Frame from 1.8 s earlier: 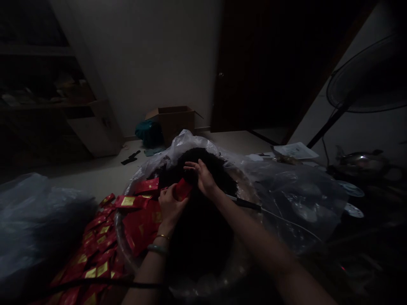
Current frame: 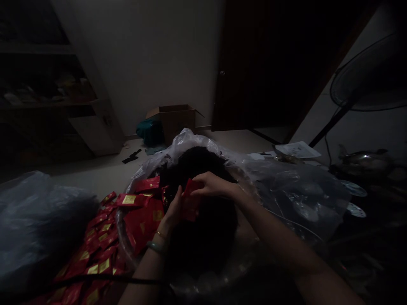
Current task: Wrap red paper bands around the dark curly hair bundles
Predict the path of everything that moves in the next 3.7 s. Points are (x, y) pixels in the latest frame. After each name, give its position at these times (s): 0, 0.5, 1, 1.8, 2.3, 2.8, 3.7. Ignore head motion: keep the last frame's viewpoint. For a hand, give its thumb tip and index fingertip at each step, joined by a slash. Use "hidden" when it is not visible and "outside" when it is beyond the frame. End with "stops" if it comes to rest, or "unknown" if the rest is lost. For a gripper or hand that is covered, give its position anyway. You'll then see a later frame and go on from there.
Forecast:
right hand: (192, 194)/(190, 191) (194, 179)/(191, 176) (200, 191)/(199, 191) (193, 187)/(196, 190) (191, 184)/(192, 187) (194, 178)/(200, 184) (199, 184)/(193, 183)

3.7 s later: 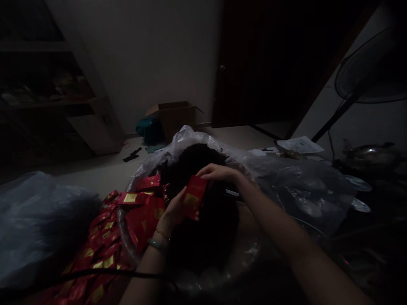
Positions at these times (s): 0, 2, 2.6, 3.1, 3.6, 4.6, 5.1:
red foil pouch with gold label: (194, 197) (184, 204) (188, 199) (187, 200) (190, 200) (192, 203) (190, 200)
black corded heat-sealing iron: (237, 195) (237, 195) (237, 195) (237, 195) (237, 195) (237, 195) (226, 193)
right hand: (200, 181)/(194, 181) (189, 205)/(182, 199) (188, 182)/(184, 183) (186, 187)/(185, 190) (190, 182)/(187, 176) (193, 184)/(192, 184) (211, 185)/(209, 179)

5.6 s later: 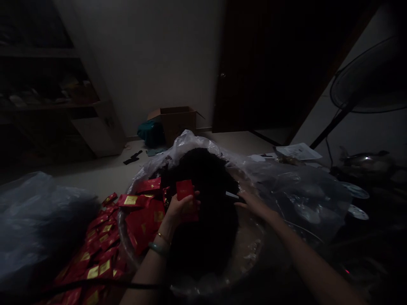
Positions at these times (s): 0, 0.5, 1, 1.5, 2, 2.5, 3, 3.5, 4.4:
red foil pouch with gold label: (186, 200) (193, 209) (195, 210) (194, 206) (194, 210) (194, 209) (195, 210) (196, 218) (195, 213)
black corded heat-sealing iron: (214, 194) (205, 192) (206, 190) (209, 187) (207, 190) (207, 189) (208, 191) (210, 196) (245, 204)
left hand: (194, 195)/(193, 189) (201, 200)/(201, 199) (184, 187)/(206, 197) (182, 186)/(204, 196) (182, 185)/(205, 197) (182, 186)/(204, 196) (186, 186)/(197, 190) (193, 192)/(195, 198) (193, 193)/(192, 198)

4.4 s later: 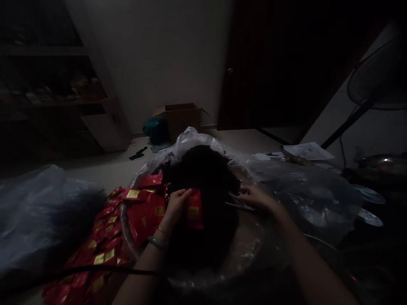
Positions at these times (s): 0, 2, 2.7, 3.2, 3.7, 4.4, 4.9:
red foil pouch with gold label: (195, 209) (110, 219) hidden hidden hidden hidden hidden
red foil pouch with gold label: hidden hidden hidden (182, 194) (192, 196) (199, 212) (199, 206)
left hand: (192, 189)/(192, 194) (165, 207)/(162, 203) (162, 200)/(163, 199) (173, 186)/(170, 179) (195, 196)/(193, 195) (203, 205)/(203, 208) (198, 198)/(199, 201)
right hand: (234, 195)/(235, 194) (206, 196)/(205, 195) (204, 200)/(203, 198) (197, 205)/(196, 200) (200, 202)/(200, 191) (203, 202)/(204, 202) (200, 212)/(201, 209)

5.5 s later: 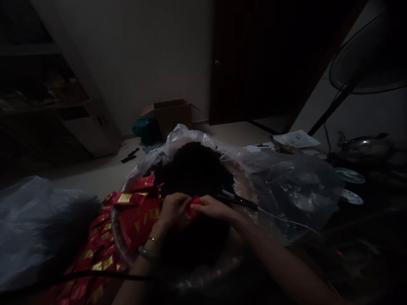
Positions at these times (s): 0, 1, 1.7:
red foil pouch with gold label: (194, 208) (194, 198) (197, 204)
left hand: (189, 198)/(192, 201) (192, 205)/(190, 192) unknown
right hand: (189, 207)/(193, 215) (199, 186)/(195, 195) (191, 207)/(201, 216)

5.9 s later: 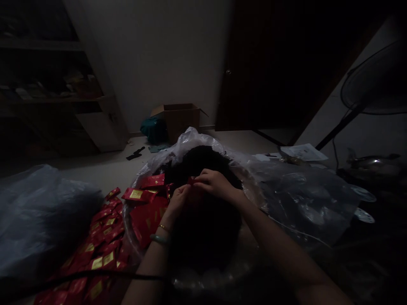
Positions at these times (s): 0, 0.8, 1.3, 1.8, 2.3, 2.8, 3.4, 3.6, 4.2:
red foil pouch with gold label: (193, 192) (195, 194) (192, 196) (193, 198) (189, 196) (193, 200) (198, 209) (199, 208) (198, 206)
black corded heat-sealing iron: hidden hidden (254, 209) (254, 209) (250, 201) (240, 191) (215, 192) (215, 189) (216, 187)
left hand: (191, 185)/(197, 187) (198, 190)/(199, 187) (189, 183)/(190, 184) (193, 185)/(193, 185) (197, 189)/(195, 187) (201, 193)/(200, 192) (202, 193)/(205, 196) (193, 185)/(205, 193) (194, 186)/(206, 195)
right hand: (195, 185)/(192, 183) (197, 180)/(200, 183) (195, 182)/(195, 178) (195, 185)/(196, 186) (234, 203)/(229, 192) (219, 184)/(215, 187) (204, 190)/(202, 193) (207, 188)/(205, 193) (208, 187)/(205, 186)

